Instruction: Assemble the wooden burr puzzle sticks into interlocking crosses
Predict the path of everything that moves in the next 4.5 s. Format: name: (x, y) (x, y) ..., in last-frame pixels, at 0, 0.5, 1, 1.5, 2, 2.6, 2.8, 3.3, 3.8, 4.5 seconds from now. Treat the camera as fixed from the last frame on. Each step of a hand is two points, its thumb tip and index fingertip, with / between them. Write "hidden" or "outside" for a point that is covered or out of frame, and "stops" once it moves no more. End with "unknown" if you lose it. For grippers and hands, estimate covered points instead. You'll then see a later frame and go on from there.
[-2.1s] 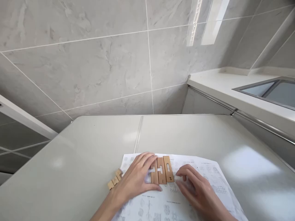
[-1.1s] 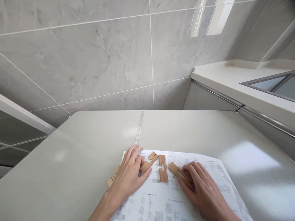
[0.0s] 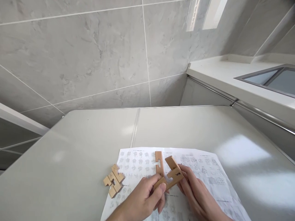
flat wooden slat with side notch: (168, 180) (166, 178) (165, 178) (165, 178) (164, 176) (167, 177) (167, 177) (165, 173) (165, 173) (161, 169)
flat wooden slat with closed oval slot: (176, 170) (177, 166) (175, 166) (176, 166) (175, 167) (163, 177) (163, 177) (161, 173) (161, 173) (158, 171)
left hand: (167, 182)/(164, 198) (166, 180)/(162, 196) (165, 182)/(161, 197) (164, 179)/(161, 196) (163, 178)/(160, 195) (167, 180)/(169, 192) (166, 183)/(168, 193) (165, 181)/(170, 188) (166, 181)/(168, 189) (160, 177)/(165, 183)
right hand: (181, 175)/(172, 168) (182, 176)/(171, 157) (182, 177)/(171, 159) (182, 179)/(173, 159) (181, 181)/(172, 161) (171, 192)/(162, 170) (172, 191)/(161, 170) (177, 188)/(163, 173) (175, 189)/(162, 174) (175, 190)/(163, 171)

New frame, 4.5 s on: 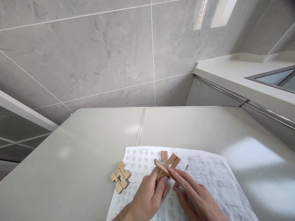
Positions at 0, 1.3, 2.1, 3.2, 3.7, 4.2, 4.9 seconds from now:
flat wooden slat with side notch: (168, 168) (162, 166) (176, 177) (178, 183) (178, 183) (178, 183) (180, 181)
reddish flat wooden slat with side notch: (164, 157) (185, 153) (176, 180) (171, 188) (172, 185) (173, 184) (178, 182)
flat wooden slat with closed oval slot: (165, 169) (161, 167) (170, 179) (175, 187) (174, 185) (176, 185) (179, 182)
left hand: (167, 175)/(171, 181) (158, 169)/(160, 182) (166, 179)/(172, 183) (166, 182)/(169, 189) (166, 183)/(167, 191) (165, 183)/(169, 188) (165, 181)/(171, 181)
right hand: (181, 189)/(170, 170) (183, 162)/(189, 144) (176, 202)/(181, 166) (178, 203)/(176, 167) (181, 199)/(175, 166) (186, 199)/(172, 165) (184, 197)/(175, 165)

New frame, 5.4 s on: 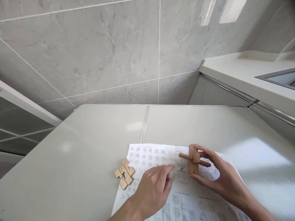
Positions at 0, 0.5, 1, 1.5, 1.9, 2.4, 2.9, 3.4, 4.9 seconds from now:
flat wooden slat with side notch: (195, 160) (214, 146) (216, 147) stops
reddish flat wooden slat with side notch: (194, 161) (214, 145) (215, 144) (216, 146) stops
flat wooden slat with closed oval slot: (196, 158) (212, 147) (215, 147) (216, 149) stops
pale notched square stick marked 1: (121, 179) (121, 179) (121, 179) (121, 179) (123, 181) (119, 179) (163, 182) (162, 175) (160, 173)
pale notched square stick: (126, 175) (126, 175) (126, 175) (126, 175) (126, 177) (123, 173) (168, 180) (170, 177) (170, 177)
pale notched square stick marked 2: (128, 168) (128, 168) (128, 168) (128, 168) (129, 171) (128, 168) (175, 179) (179, 178) (180, 166)
left hand: (170, 179)/(175, 170) (170, 181)/(176, 177) (170, 181)/(176, 178) (167, 180)/(173, 180) (137, 175)/(126, 156) (131, 172)/(122, 158) (179, 197)/(177, 169) (166, 193)/(163, 164) (173, 190)/(163, 162)
right hand: (194, 170)/(195, 147) (210, 149)/(217, 139) (215, 149)/(222, 136) (225, 151)/(231, 141) (190, 178)/(184, 180) (188, 175)/(183, 178) (188, 173)/(184, 175) (181, 188)/(180, 185) (187, 170)/(184, 164)

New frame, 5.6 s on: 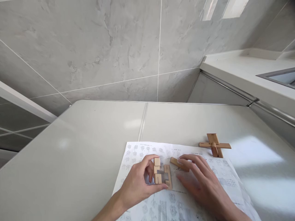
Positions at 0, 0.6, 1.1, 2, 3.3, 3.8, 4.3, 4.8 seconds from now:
pale notched square stick marked 1: (158, 171) (157, 169) (163, 179) (171, 188) (170, 188) (170, 189) (164, 177) (162, 174)
pale notched square stick: (168, 176) (174, 177) (172, 181) (169, 180) (170, 180) (169, 180) (163, 169) (161, 166)
left hand: (170, 188)/(161, 159) (169, 184)/(159, 156) (169, 186)/(168, 166) (187, 217)/(175, 175) (186, 217)/(173, 175) (187, 217)/(173, 176) (177, 195)/(165, 165) (176, 190)/(162, 164)
right hand: (181, 173)/(177, 162) (178, 186)/(170, 166) (174, 193)/(173, 167) (177, 183)/(170, 181) (179, 184)/(173, 180) (179, 183)/(173, 181) (185, 168)/(182, 164) (184, 168)/(182, 170)

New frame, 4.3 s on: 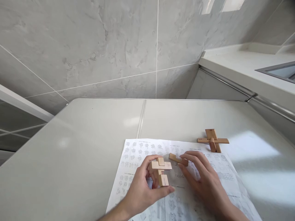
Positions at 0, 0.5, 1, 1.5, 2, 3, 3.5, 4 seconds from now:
pale notched square stick marked 1: (162, 173) (160, 170) (160, 170) (159, 169) (160, 172) (166, 182) stops
pale notched square stick: (161, 166) (159, 163) (158, 163) (157, 162) (158, 165) (165, 175) stops
pale notched square stick marked 2: (178, 160) (178, 162) (176, 170) (174, 169) (175, 172) (172, 182) (171, 184) (169, 182)
left hand: (175, 190)/(163, 162) (173, 186)/(161, 160) (173, 183)/(160, 159) (172, 182)/(159, 157) (174, 187)/(159, 159) (178, 196)/(170, 171) (178, 198)/(171, 171) (182, 208)/(171, 171)
right hand: (183, 164)/(180, 160) (182, 164)/(180, 166) (177, 172)/(177, 176) (178, 172)/(171, 161) (179, 172)/(176, 171) (176, 185)/(169, 180) (175, 189)/(168, 184) (176, 180)/(172, 174)

